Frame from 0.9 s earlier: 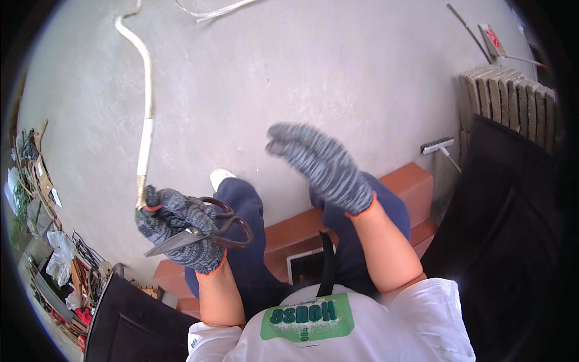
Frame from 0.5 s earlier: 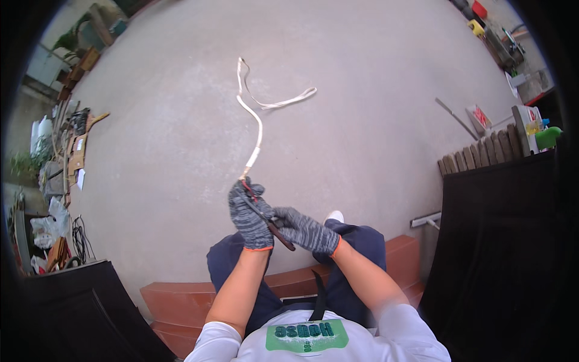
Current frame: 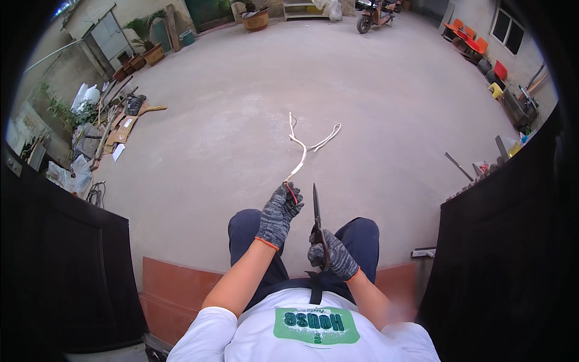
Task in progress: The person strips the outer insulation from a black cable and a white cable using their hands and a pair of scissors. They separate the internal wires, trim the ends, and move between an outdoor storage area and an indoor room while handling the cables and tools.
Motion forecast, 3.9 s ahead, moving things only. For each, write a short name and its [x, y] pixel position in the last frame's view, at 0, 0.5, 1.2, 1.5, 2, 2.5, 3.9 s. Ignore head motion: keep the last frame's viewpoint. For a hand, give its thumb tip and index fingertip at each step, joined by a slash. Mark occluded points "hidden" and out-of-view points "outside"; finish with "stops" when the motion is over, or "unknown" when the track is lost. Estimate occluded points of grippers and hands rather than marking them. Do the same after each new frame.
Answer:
white electrical cable: [301, 145] [296, 155] [303, 152] [302, 158] [281, 183] [282, 180] [295, 160]
large metal scissors: [318, 226] [299, 235] [307, 240] [319, 245] [316, 250] [318, 247] [312, 246]
left hand: [283, 188]/[290, 187] [286, 208]/[290, 200] [302, 216]/[305, 209] [309, 235]/[310, 217] [307, 213]/[320, 212] [309, 216]/[320, 211] [309, 222]/[310, 216]
right hand: [311, 247]/[309, 241] [316, 246]/[296, 253] [310, 250]/[299, 257] [322, 256]/[312, 264] [323, 259]/[309, 267] [338, 252]/[308, 267] [324, 257]/[307, 269]

